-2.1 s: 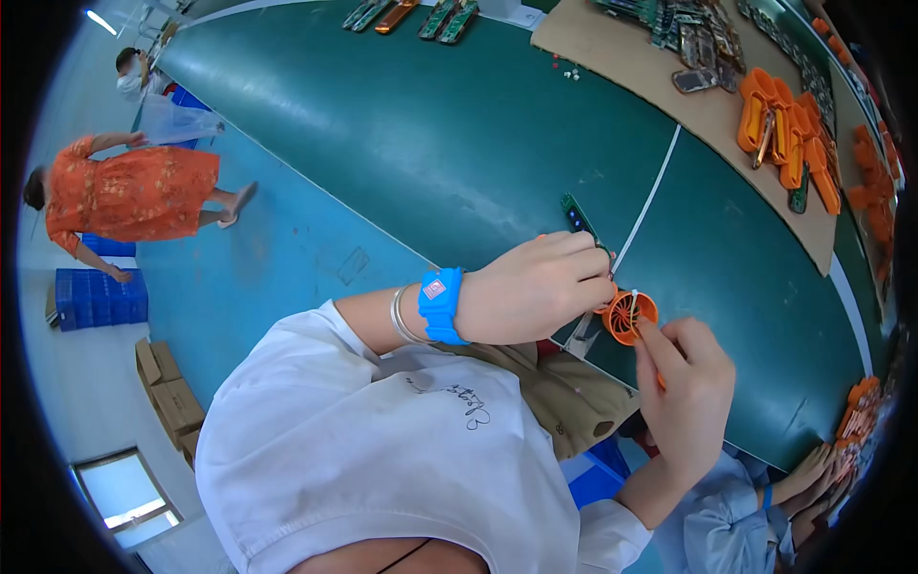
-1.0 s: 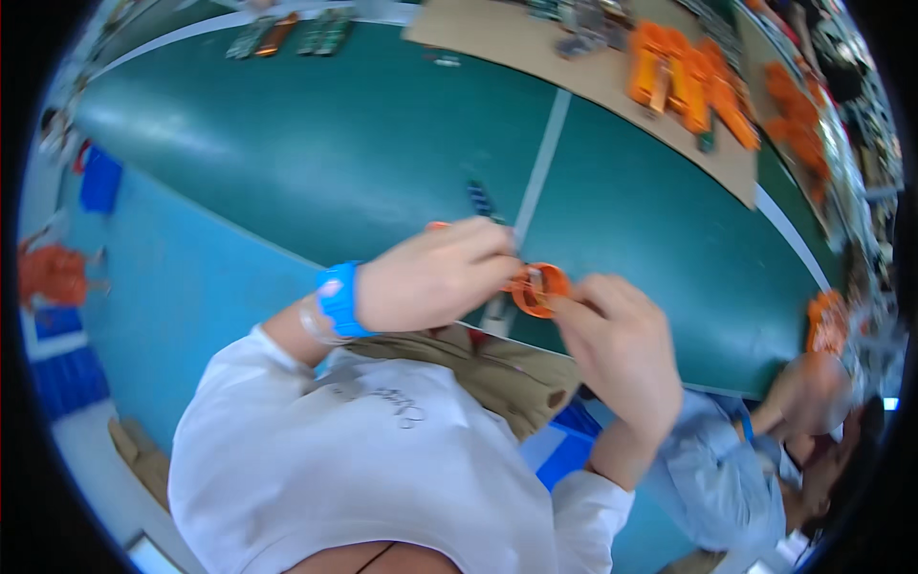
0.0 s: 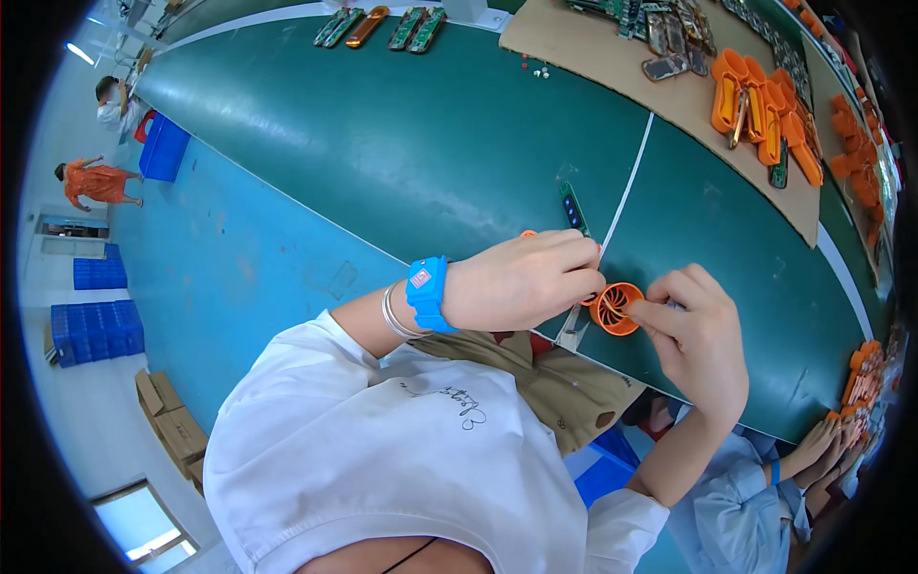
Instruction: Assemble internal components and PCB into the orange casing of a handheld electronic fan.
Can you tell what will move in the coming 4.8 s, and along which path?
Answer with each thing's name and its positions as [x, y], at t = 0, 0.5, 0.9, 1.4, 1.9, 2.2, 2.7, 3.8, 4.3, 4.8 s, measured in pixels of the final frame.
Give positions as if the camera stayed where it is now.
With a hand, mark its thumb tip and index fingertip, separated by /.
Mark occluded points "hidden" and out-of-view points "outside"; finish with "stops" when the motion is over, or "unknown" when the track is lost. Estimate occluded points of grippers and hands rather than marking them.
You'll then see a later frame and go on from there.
orange fan casing: [604, 304] [600, 303] [600, 299] [598, 298] [599, 302] [602, 302] [606, 301] [673, 293] [666, 317] [647, 309]
narrow green circuit board: [575, 214] [575, 212] [576, 217] [576, 208] [576, 210] [579, 214] [589, 219] [630, 224] [641, 241] [627, 233]
round orange and silver fan module: hidden hidden hidden [642, 339] [650, 334] [656, 330] [667, 334] [719, 329] [696, 325] [683, 329]
left hand: [576, 299]/[594, 290] [573, 301]/[592, 290] [559, 298]/[577, 285] [565, 292]/[577, 277] [567, 295]/[582, 280] [568, 302]/[582, 287] [579, 300]/[585, 287] [645, 315]/[640, 301] [631, 336]/[633, 315] [618, 318]/[623, 299]
right hand: [649, 327]/[641, 313] [632, 325]/[631, 308] [629, 321]/[627, 303] [618, 319]/[622, 299] [618, 357]/[641, 297] [631, 351]/[659, 303] [653, 350]/[679, 302] [721, 356]/[744, 299] [683, 343]/[709, 293] [671, 349]/[700, 303]

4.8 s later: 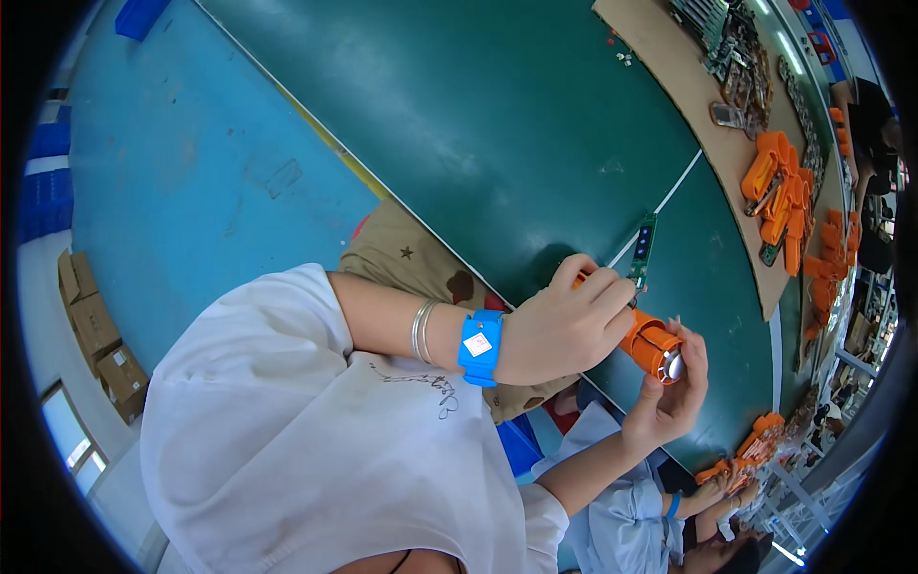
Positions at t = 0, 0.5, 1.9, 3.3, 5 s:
orange fan casing: [637, 330] [633, 332] [621, 343] [625, 347] [615, 339]
round orange and silver fan module: [666, 362] [663, 358] [648, 355] [643, 366] [635, 355]
left hand: [605, 327]/[617, 312] [603, 327]/[609, 312] [591, 331]/[637, 319] [595, 330]/[593, 318] [596, 343]/[616, 325]
right hand: [652, 377]/[685, 344] [648, 374]/[680, 341] [633, 362]/[670, 334] [630, 375]/[651, 331] [622, 368]/[642, 324]

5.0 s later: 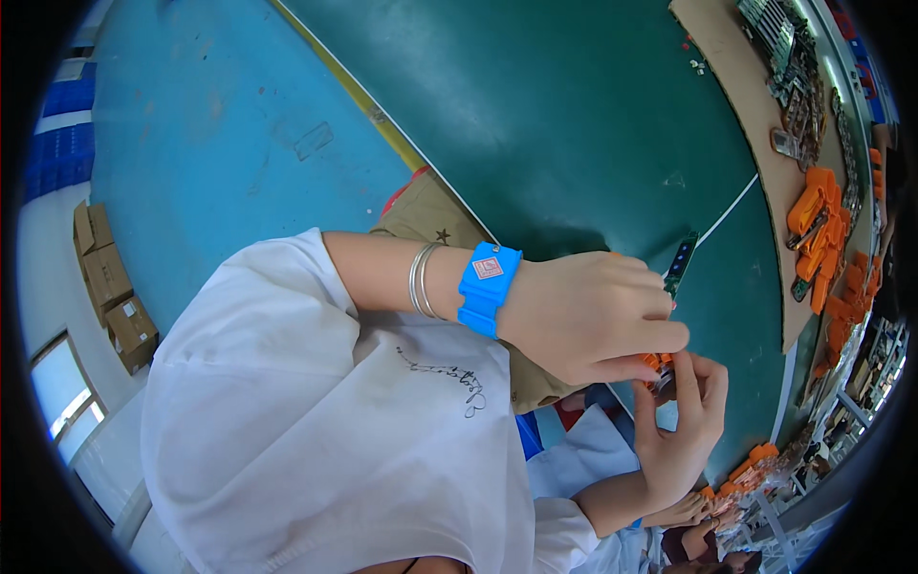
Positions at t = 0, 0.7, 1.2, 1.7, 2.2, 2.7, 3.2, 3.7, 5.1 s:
orange fan casing: [651, 360] [605, 268] [647, 365] [644, 334] [639, 327] [636, 325] [645, 329] [656, 344] [642, 335]
narrow green circuit board: [678, 265] [673, 265] [673, 269] [674, 270] [672, 271] [672, 271] [673, 268] [657, 271] [632, 266]
round orange and silver fan module: [664, 376] [660, 383] [659, 382] [659, 377] [655, 376] [654, 372] [675, 358] [700, 338] [693, 320]
left hand: [632, 361]/[655, 346] [626, 350]/[626, 335] [621, 347]/[625, 336] [615, 333]/[632, 321] [610, 340]/[630, 324] [604, 330]/[629, 314] [597, 331]/[627, 322] [595, 388]/[647, 335] [585, 369]/[641, 323]
right hand: [649, 386]/[677, 346] [648, 389]/[672, 352] [646, 389]/[670, 350] [634, 391]/[681, 360] [638, 388]/[680, 359] [634, 384]/[676, 352] [661, 375]/[698, 338] [696, 354]/[720, 332] [692, 332]/[704, 324]

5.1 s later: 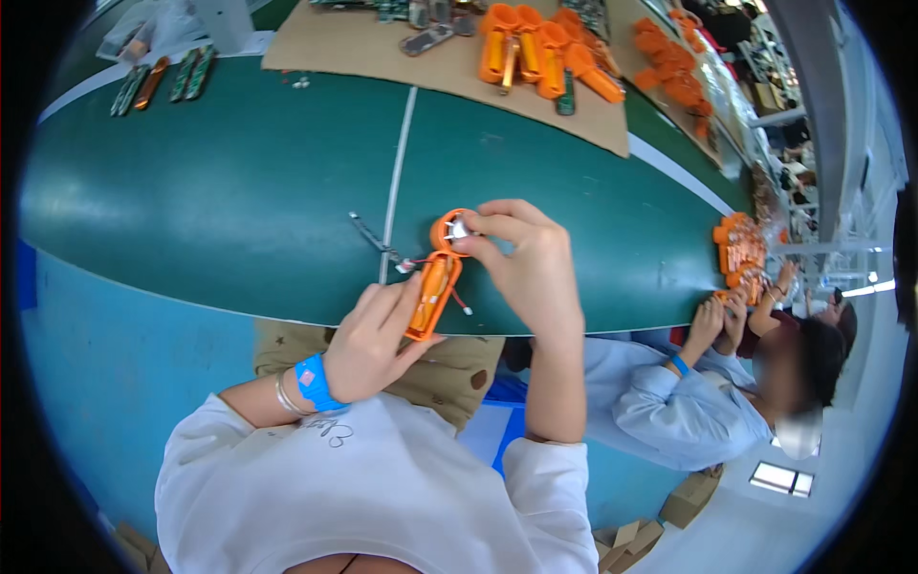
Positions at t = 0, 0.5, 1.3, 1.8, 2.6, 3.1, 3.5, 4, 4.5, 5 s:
orange fan casing: [439, 278] [455, 272] [474, 272] [488, 273] [482, 281] stops
narrow green circuit board: [382, 244] [395, 246] [413, 253] [424, 285] stops
round orange and silver fan module: [458, 231] [475, 226] [492, 224] [495, 231] stops
left hand: [430, 338]/[417, 274] [445, 333]/[435, 272] [465, 344]/[456, 279] [466, 250]/[514, 173] [473, 270]/[516, 231] [477, 272]/[517, 232] unknown
right hand: [467, 240]/[471, 224] [474, 236]/[488, 219] [490, 264]/[529, 234] [498, 289]/[504, 268] [514, 315]/[498, 265] [517, 296]/[511, 285] [507, 296]/[505, 276] [514, 308]/[503, 265] [513, 299]/[503, 275] [501, 305]/[504, 271]

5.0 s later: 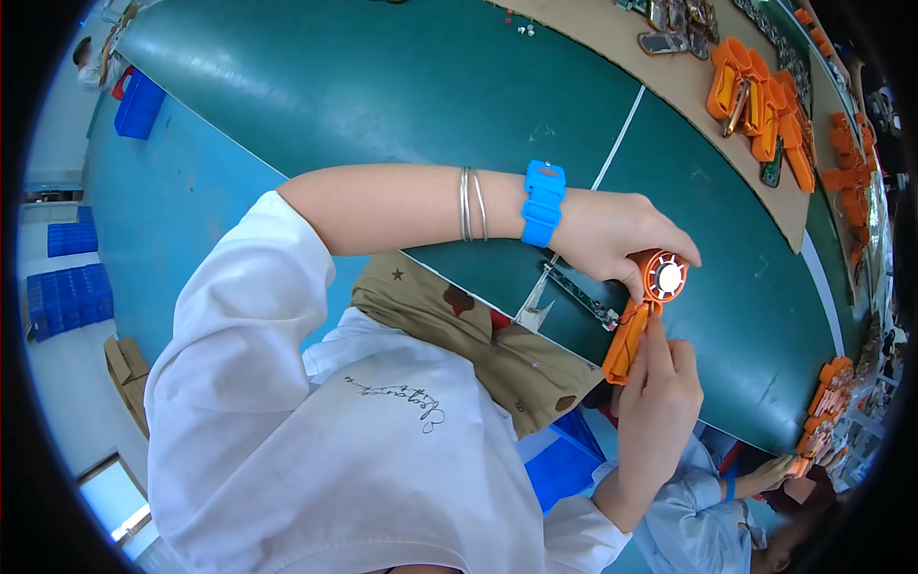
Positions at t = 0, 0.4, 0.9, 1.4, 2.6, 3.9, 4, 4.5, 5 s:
narrow green circuit board: [579, 294] [579, 294] [579, 294] [579, 294] [579, 294] [593, 298] [607, 297] [599, 321] [605, 311]
left hand: [638, 298]/[697, 266] [645, 304]/[700, 271] [625, 289]/[686, 260] [626, 297]/[687, 260] [639, 299]/[694, 269] [602, 311]/[629, 277] [604, 307]/[632, 283] [604, 329]/[633, 288] [606, 323]/[631, 282]
right hand: [638, 347]/[659, 315] [651, 344]/[659, 331] [646, 348]/[647, 350] [658, 345]/[663, 337] [642, 354]/[655, 304] [669, 314]/[669, 300] [669, 314]/[667, 299] [656, 320]/[658, 308] [634, 319]/[639, 312]

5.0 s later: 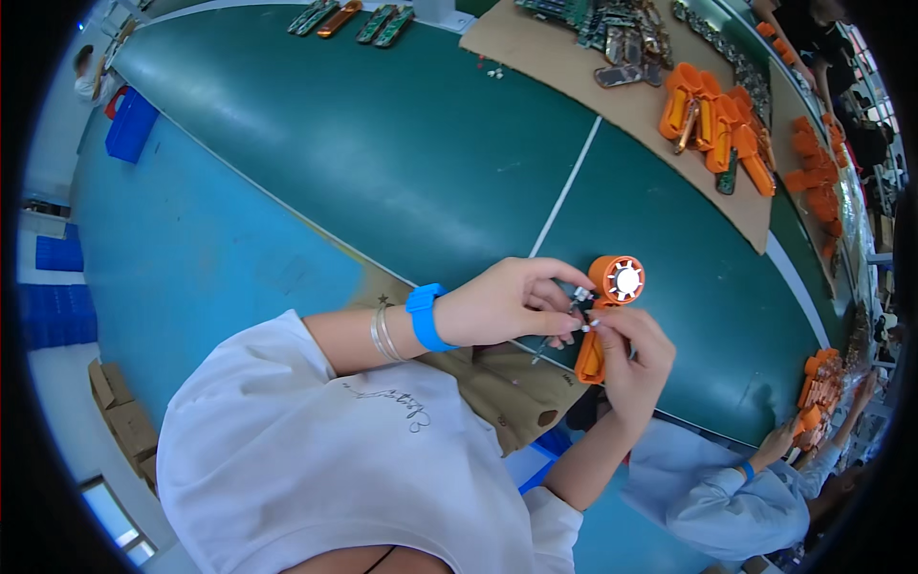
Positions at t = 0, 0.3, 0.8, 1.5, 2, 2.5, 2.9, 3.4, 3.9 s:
right hand: [598, 324]/[601, 317] [588, 322]/[590, 313] [606, 315]/[612, 304] [602, 317]/[605, 309] [595, 323]/[600, 315] [594, 322]/[598, 316] [605, 323]/[608, 318] [642, 322]/[643, 319] [593, 317]/[604, 296]

